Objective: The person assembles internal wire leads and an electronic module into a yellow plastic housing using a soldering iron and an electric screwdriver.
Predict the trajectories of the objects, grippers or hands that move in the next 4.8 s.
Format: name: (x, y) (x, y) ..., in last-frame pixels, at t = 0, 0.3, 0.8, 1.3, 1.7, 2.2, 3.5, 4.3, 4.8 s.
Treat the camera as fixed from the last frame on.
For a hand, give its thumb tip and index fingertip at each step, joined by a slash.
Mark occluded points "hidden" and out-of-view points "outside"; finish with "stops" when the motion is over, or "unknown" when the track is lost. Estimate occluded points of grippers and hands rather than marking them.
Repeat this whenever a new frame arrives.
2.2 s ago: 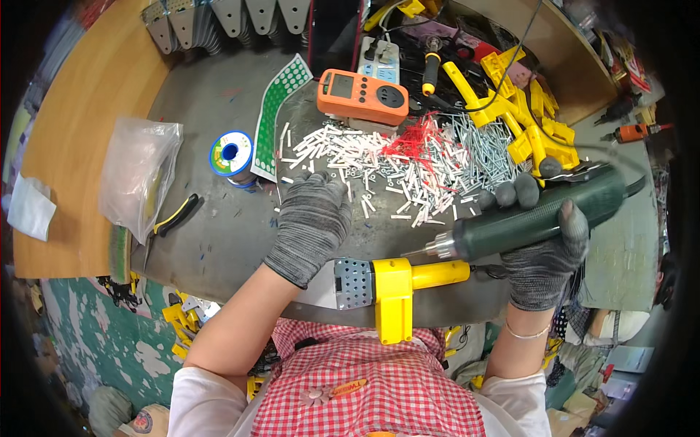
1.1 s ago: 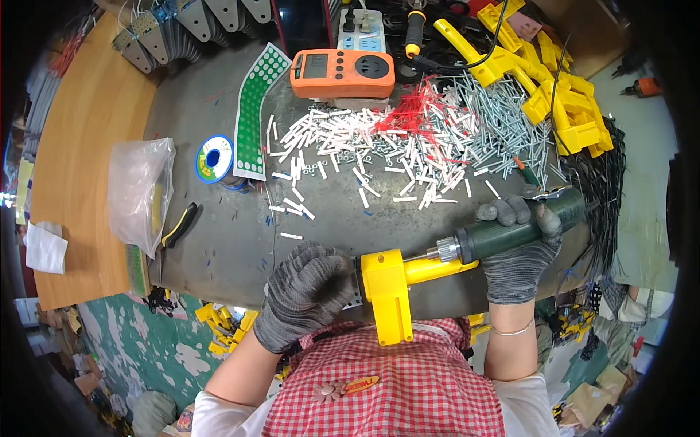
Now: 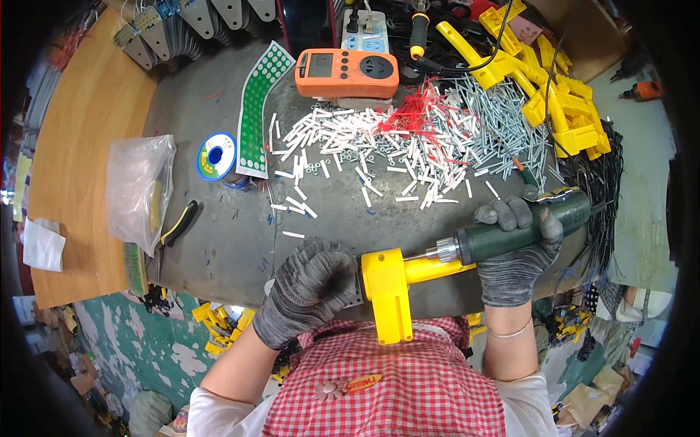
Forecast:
dark green electric screwdriver: (514, 228) (512, 228) (513, 228) (518, 258) (513, 264) (514, 265) (565, 234) (561, 226) (561, 226)
assembled yellow tool with metal plate and cord: (385, 281) (381, 282) (380, 281) (380, 281) (375, 283) (377, 282) (368, 283) (271, 256) (269, 249)
left hand: (348, 282)/(347, 268) (348, 286)/(344, 266) (343, 263)/(345, 245) (310, 222)/(316, 212) (345, 309)/(343, 300) (346, 311)/(342, 301) (332, 308)/(340, 296) (224, 250)/(232, 225) (247, 186)/(234, 130)
right hand: (548, 212)/(539, 207) (547, 213)/(536, 195) (551, 210)/(533, 189) (556, 249)/(539, 226) (554, 255)/(540, 230) (552, 254)/(539, 232) (577, 219)/(568, 207) (377, 71)/(382, 64) (368, 57)/(376, 49)

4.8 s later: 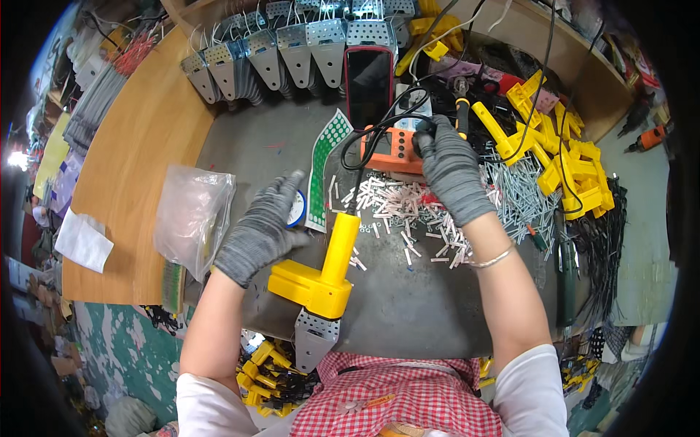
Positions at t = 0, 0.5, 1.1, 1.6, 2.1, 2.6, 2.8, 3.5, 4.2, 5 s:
green dot sticker sheet: (319, 168) (319, 168) (316, 183) (313, 175) (286, 179) (292, 173) (285, 175) (315, 190) stops
left hand: (307, 234)/(300, 183) (290, 205)/(291, 176) (314, 232)/(296, 213) (303, 232)/(302, 224) (304, 235)/(305, 224) (299, 240)/(299, 227) (299, 242)/(297, 226) (267, 237)/(257, 208) (264, 404)/(264, 382) (210, 60)/(216, 41)
right hand: (422, 136)/(427, 128) (413, 140)/(422, 130) (420, 145)/(432, 132) (325, 227)/(324, 209) (320, 228)/(320, 220) (315, 227)/(321, 219) (314, 227)/(320, 220) (344, 225)/(342, 205) (480, 170)/(477, 157) (502, 213)/(501, 208)

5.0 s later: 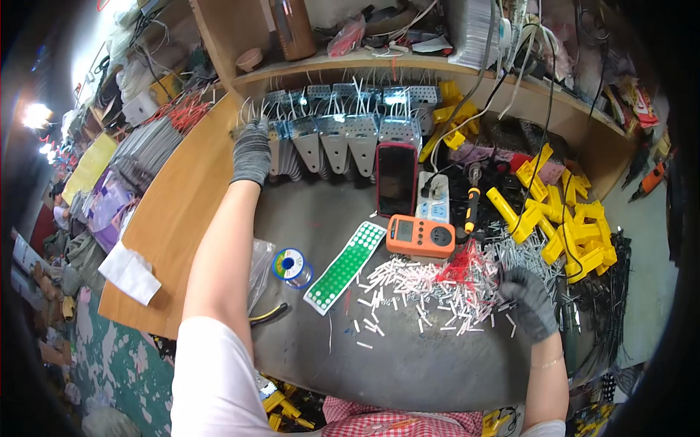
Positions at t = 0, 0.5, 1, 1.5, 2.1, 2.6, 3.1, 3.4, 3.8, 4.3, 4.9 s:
perforated metal heating plate with wire leads: hidden (422, 327) (413, 358) (415, 360) (412, 359) (427, 359) (446, 366) stops
black plastic spacer: hidden (469, 303) (497, 352) (467, 359) (459, 363) (452, 367) stops
yellow plastic housing half: (534, 175) (534, 175) (534, 175) (534, 175) (535, 169) (529, 234) (458, 311) (440, 311) (440, 314) (461, 323) (472, 335)
left hand: (262, 136)/(267, 118) (397, 346)/(416, 336) (453, 361)/(460, 338) (450, 377)/(459, 339) (444, 376)/(458, 350) (455, 386)/(469, 331) (461, 348)/(443, 302) (438, 341)/(430, 311) (438, 341)/(432, 313) (455, 349)/(455, 322) (463, 354)/(464, 326)
right hand: (505, 287)/(506, 282) (483, 316)/(457, 298) (498, 363)/(489, 344) (458, 375)/(475, 334) (535, 184)/(534, 179) (513, 275)/(523, 241) (516, 315)/(514, 307) (523, 307)/(523, 303) (542, 310)/(541, 300) (510, 319)/(516, 307) (515, 318)/(517, 309)

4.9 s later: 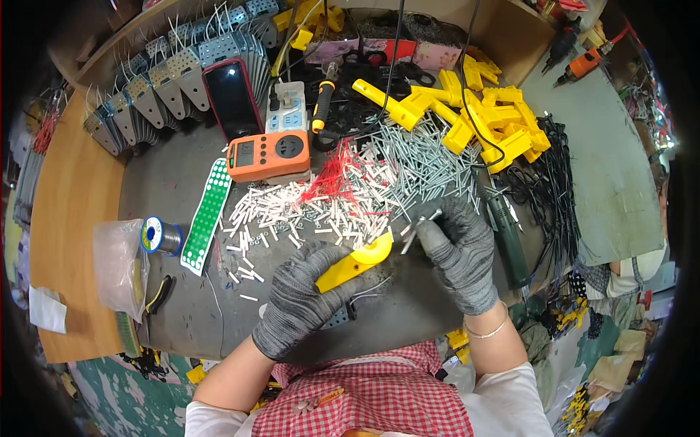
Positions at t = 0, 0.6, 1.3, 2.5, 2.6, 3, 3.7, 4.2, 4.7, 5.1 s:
dark green electric screwdriver: (506, 238) (506, 238) (506, 238) (506, 238) (506, 238) (506, 238) (506, 238) (506, 238) (499, 223) (495, 251)
perforated metal heating plate with wire leads: (332, 315) (332, 315) (332, 315) (332, 315) (332, 315) (332, 315) (318, 308) (318, 308) (313, 311) (310, 314)
yellow plastic housing half: (359, 260) (340, 256) (347, 245) (339, 252) (353, 260) (360, 251) (411, 267) (366, 282) (361, 284) (360, 285)
long silver screw: (411, 239) (385, 245) (376, 237) (368, 244) hidden hidden hidden hidden hidden hidden
long silver screw: (427, 221) (416, 242) hidden (407, 290) (395, 280) (360, 261) hidden hidden hidden hidden
left hand: (360, 285)/(348, 250) (344, 280)/(328, 251) (351, 276)/(333, 249) (346, 284)/(328, 251) (354, 291)/(335, 258) (350, 291)/(336, 257) (360, 327)/(349, 264) (362, 326)/(355, 261) (346, 325)/(344, 270) (346, 330)/(345, 273)
right hand: (415, 228)/(416, 215) (394, 256)/(402, 239) (377, 252)/(376, 234) (406, 301)/(403, 283) (387, 294)/(384, 276) (360, 276)/(369, 254) (432, 292)/(426, 265) (403, 301)/(390, 276) (487, 249)/(506, 218) (491, 255)/(480, 237)

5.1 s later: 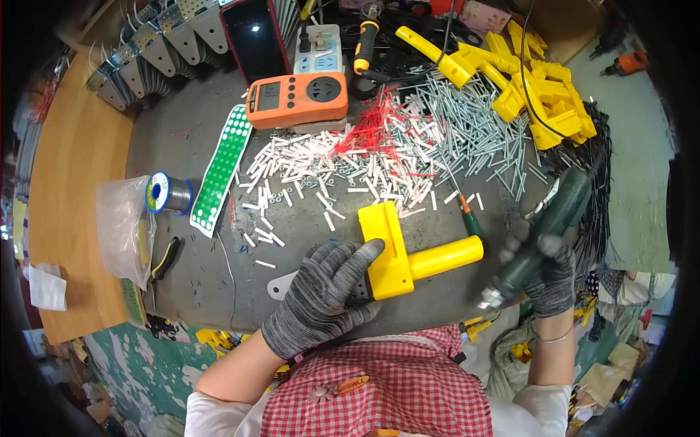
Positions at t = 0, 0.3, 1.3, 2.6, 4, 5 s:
dark green electric screwdriver: (544, 235) (511, 224) (506, 225) (500, 224) (509, 267) (505, 269)
perforated metal heating plate with wire leads: (331, 286) (328, 287) (325, 277) (327, 289) (314, 283) (303, 278)
black plastic spacer: (367, 284) (364, 282) (360, 271) (358, 281) (346, 282) (340, 282)
yellow plastic housing half: (392, 257) (387, 257) (385, 258) (381, 258) (369, 262) (365, 263)
left hand: (370, 306)/(376, 241) (366, 306)/(372, 243) (352, 278)/(342, 219) (348, 281)/(343, 267) (296, 250)/(292, 242) (334, 309)/(333, 298)
right hand: (536, 238)/(523, 214) (540, 201)/(529, 209) (538, 205)/(529, 209) (541, 206)/(527, 207) (547, 260)/(535, 230) (538, 265)/(528, 242)

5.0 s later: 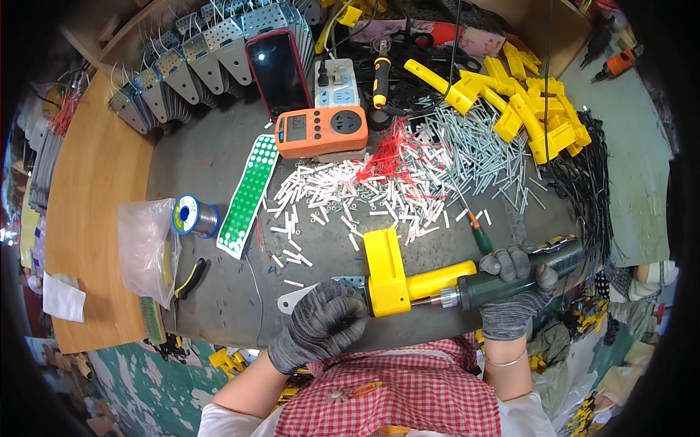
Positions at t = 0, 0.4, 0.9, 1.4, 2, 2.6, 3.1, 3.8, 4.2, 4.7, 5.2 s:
dark green electric screwdriver: (516, 273) (521, 272) (516, 141) (517, 164) stops
perforated metal heating plate with wire leads: (332, 295) (330, 292) (329, 289) (327, 300) (353, 314) (345, 317) (345, 317) (324, 301) (320, 298) (317, 300) (320, 304)
black plastic spacer: (369, 296) (365, 293) hidden hidden (394, 311) (364, 307) (364, 307) hidden hidden hidden hidden
yellow plastic housing half: (390, 279) (386, 279) (392, 279) (385, 295) (415, 314) (394, 307) (394, 307) (392, 317) (393, 312) (390, 325) (398, 327)
black power cord: hidden hidden hidden (587, 228) (538, 249) (530, 254) (540, 254) (533, 234) (520, 236) (518, 242) (525, 246)
small white insulating sleeve: hidden hidden hidden hidden hidden hidden (358, 300) (395, 286) (396, 278) (405, 289) hidden
left hand: (361, 323)/(361, 312) (360, 323)/(362, 316) (354, 321)/(350, 298) (341, 326)/(325, 284) (373, 334)/(377, 285) (322, 317)/(321, 291) (345, 300)/(342, 295) (381, 299)/(383, 282) (387, 291)/(390, 271) (394, 301)/(396, 284) (409, 309)/(422, 290)
right hand: (546, 267)/(535, 248) (543, 266)/(531, 254) (513, 168)/(528, 145) (601, 196)/(605, 192) (509, 301)/(516, 294) (463, 312)/(466, 308) (513, 319)/(511, 305) (434, 268)/(426, 264) (412, 284)/(409, 275) (411, 300)/(410, 288) (433, 288)/(429, 276)

